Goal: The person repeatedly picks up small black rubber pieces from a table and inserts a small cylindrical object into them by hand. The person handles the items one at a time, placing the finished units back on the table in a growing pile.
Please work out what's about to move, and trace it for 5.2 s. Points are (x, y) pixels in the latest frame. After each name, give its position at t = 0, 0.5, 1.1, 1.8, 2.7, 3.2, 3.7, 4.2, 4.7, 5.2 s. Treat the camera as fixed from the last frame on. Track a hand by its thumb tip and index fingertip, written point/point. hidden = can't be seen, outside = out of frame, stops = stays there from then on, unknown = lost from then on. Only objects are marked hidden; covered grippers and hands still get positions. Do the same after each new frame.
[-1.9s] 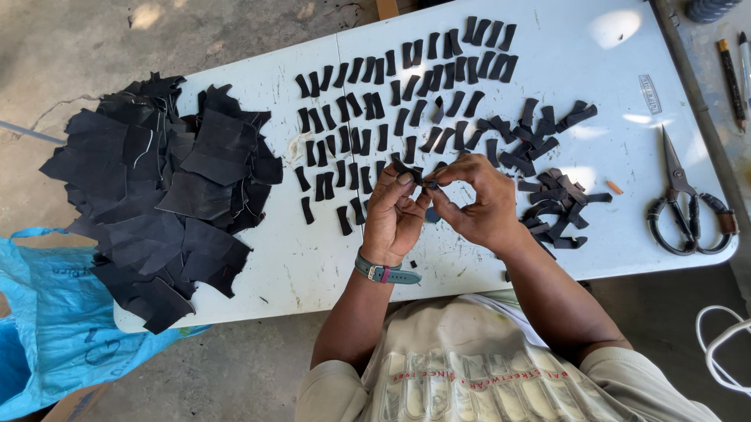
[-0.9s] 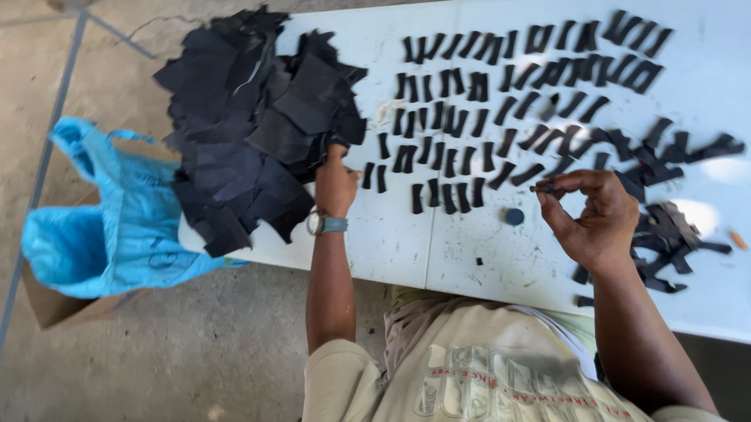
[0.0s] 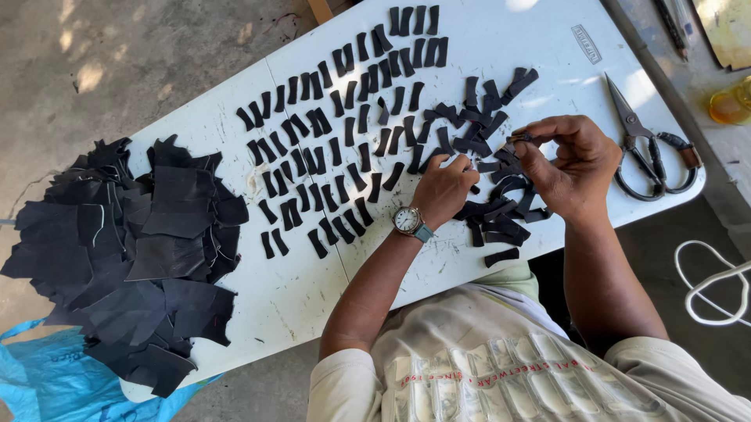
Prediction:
small dark applicator: (520, 138) (440, 174) (397, 213) (385, 204) (381, 188) (376, 194) (390, 220) (398, 223) (398, 221) (406, 211)
small black rubber strip: hidden (391, 204) (337, 221) (363, 208) (374, 205) (370, 203) (365, 201) (358, 197) (370, 208) (374, 216)
left hand: (464, 179)/(471, 182) (399, 210)/(388, 204) (340, 226)/(334, 220) (376, 216)/(351, 203) (372, 217)/(358, 190) (366, 216)/(353, 188) (362, 213)/(350, 185) (362, 204)/(342, 179) (375, 213)/(353, 187) (375, 216)/(374, 208)
right hand: (520, 146)/(536, 130) (444, 180)/(444, 170) (400, 213)/(396, 211) (393, 208)/(395, 177) (387, 198)/(402, 167) (378, 201)/(392, 179) (395, 228)/(405, 206) (401, 225)/(398, 189) (401, 223)/(396, 186) (408, 213)/(404, 195)

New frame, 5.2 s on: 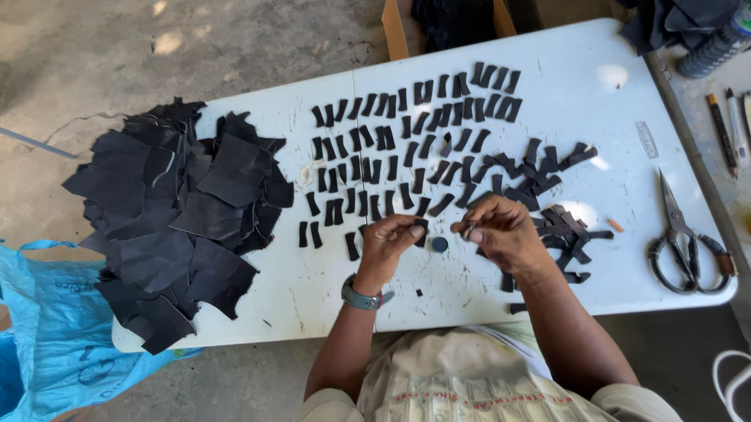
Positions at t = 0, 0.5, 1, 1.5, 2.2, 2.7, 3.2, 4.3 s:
small dark applicator: (467, 229) (442, 220) (446, 222) (443, 210) (443, 198) (437, 240) (444, 199) (466, 202)
small black rubber strip: (420, 231) (427, 232) (422, 231) (422, 216) (425, 220) (417, 208) (413, 207) (331, 230)
left hand: (421, 230)/(422, 223) (432, 235)/(428, 230) (425, 233)/(421, 229) (417, 223)/(411, 205) (420, 233)/(417, 202) (413, 223)/(403, 192) (411, 220)/(406, 192) (334, 230)/(328, 224)
right hand: (468, 231)/(470, 214) (450, 226)/(453, 192) (449, 230)/(453, 194) (448, 218)/(457, 207) (445, 206)/(466, 186) (438, 248)/(456, 229) (448, 207)/(459, 188) (467, 210)/(484, 195)

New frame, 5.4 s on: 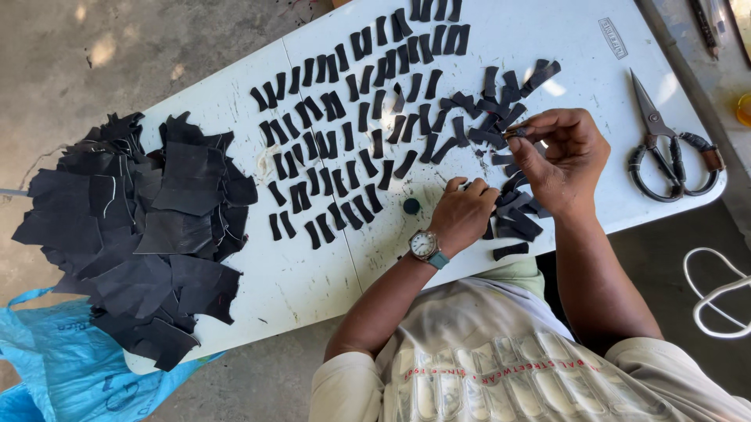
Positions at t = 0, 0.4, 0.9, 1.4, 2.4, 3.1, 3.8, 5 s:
small dark applicator: (516, 131) (514, 130) (464, 142) (404, 204) (391, 196) (384, 184) (389, 208) (421, 202)
small black rubber strip: hidden (487, 198) (447, 195) (356, 204) (374, 199) (376, 194) (375, 186) (372, 196)
left hand: (493, 205)/(493, 199) (493, 200)/(483, 198) (449, 203)/(441, 196) (356, 199)/(353, 190) (387, 207)/(364, 193) (374, 206)/(361, 182) (372, 198)/(358, 170) (369, 197)/(352, 171)
right hand: (515, 138)/(538, 123) (514, 135)/(535, 122) (471, 146)/(473, 136) (408, 204)/(403, 200) (398, 201)/(399, 173) (398, 192)/(396, 181) (390, 214)/(400, 190) (426, 203)/(428, 172)

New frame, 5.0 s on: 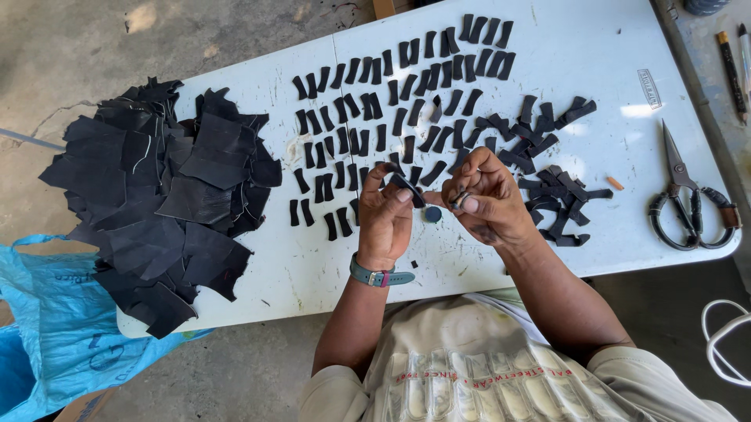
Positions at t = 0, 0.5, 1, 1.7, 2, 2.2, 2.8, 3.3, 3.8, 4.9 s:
small dark applicator: (460, 200) (457, 203) (433, 188) (432, 186) (444, 178) (441, 182) (434, 193) (427, 176) (429, 208) (433, 198)
small black rubber strip: (407, 190) (414, 193) (416, 198) (415, 189) (413, 187) (409, 192) (412, 195) (416, 202) (409, 189) (317, 189)
left hand: (405, 191)/(392, 164) (416, 205)/(409, 188) (417, 202)/(413, 196) (410, 199)/(409, 190) (406, 196)/(399, 178) (407, 194)/(401, 177) (408, 200)/(404, 178) (412, 210)/(408, 182) (409, 205)/(401, 171) (323, 203)/(315, 181)
right hand: (466, 201)/(471, 173) (464, 204)/(465, 178) (439, 194)/(450, 162) (434, 194)/(446, 170) (449, 186)/(448, 173) (450, 189)/(451, 180) (439, 202)/(451, 184) (437, 180)/(442, 171) (432, 216)/(445, 194) (436, 207)/(451, 185)

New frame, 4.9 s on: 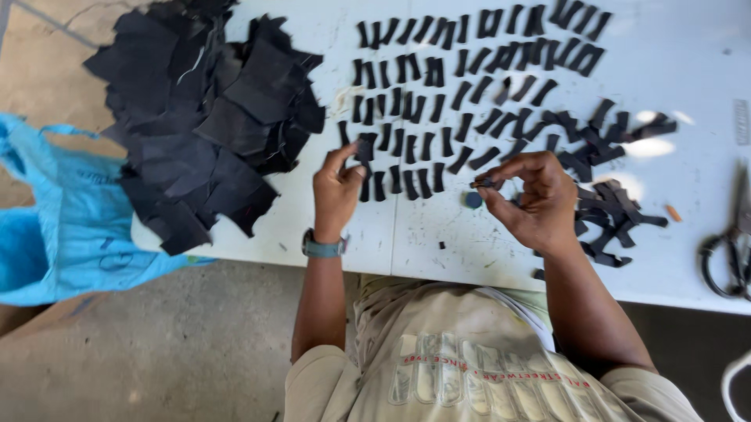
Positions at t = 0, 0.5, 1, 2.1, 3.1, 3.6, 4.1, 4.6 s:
small dark applicator: (483, 183) (476, 189) (577, 163) (506, 181) (509, 177) (510, 177) (538, 176) (502, 160)
small black rubber strip: (364, 150) (326, 159) (329, 166) stops
small black rubber strip: hidden hidden hidden (446, 178) (475, 184) (473, 183) (473, 177) (472, 166)
left hand: (360, 167)/(356, 143) (326, 167)/(329, 146) (435, 173)/(432, 165) (443, 178)/(443, 170) (478, 186)/(473, 181) (481, 187)/(475, 181) (471, 169)/(472, 161) (462, 169)/(458, 148)
right hand: (483, 193)/(507, 172) (480, 198)/(499, 179) (578, 171)/(614, 160) (508, 185)/(505, 176) (515, 185)/(536, 158) (511, 187)/(531, 160) (539, 186)/(548, 165) (511, 171)/(515, 156)

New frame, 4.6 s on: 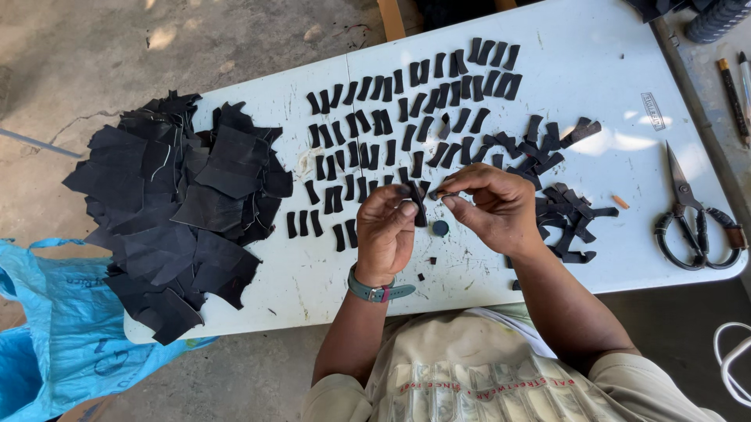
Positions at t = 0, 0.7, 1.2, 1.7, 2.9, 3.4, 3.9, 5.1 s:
small dark applicator: (439, 195) (437, 186) (441, 219) (435, 207) (443, 203) (445, 202) (436, 193) (444, 210)
small black rubber strip: (418, 203) (425, 202) (422, 196) (423, 198) (427, 211) (423, 209) (411, 203) (425, 218)
left hand: (410, 207)/(403, 189) (419, 214)/(414, 184) (415, 209)/(412, 179) (415, 210)/(411, 180) (432, 217)/(430, 209) (426, 214)/(424, 206) (412, 207)/(410, 197) (431, 221)/(425, 214)
right hand: (449, 203)/(448, 190) (437, 194)/(463, 171) (439, 227)/(463, 204) (435, 215)/(458, 192) (449, 210)/(461, 190) (449, 210)/(464, 190) (448, 197)/(447, 182) (450, 214)/(460, 194)

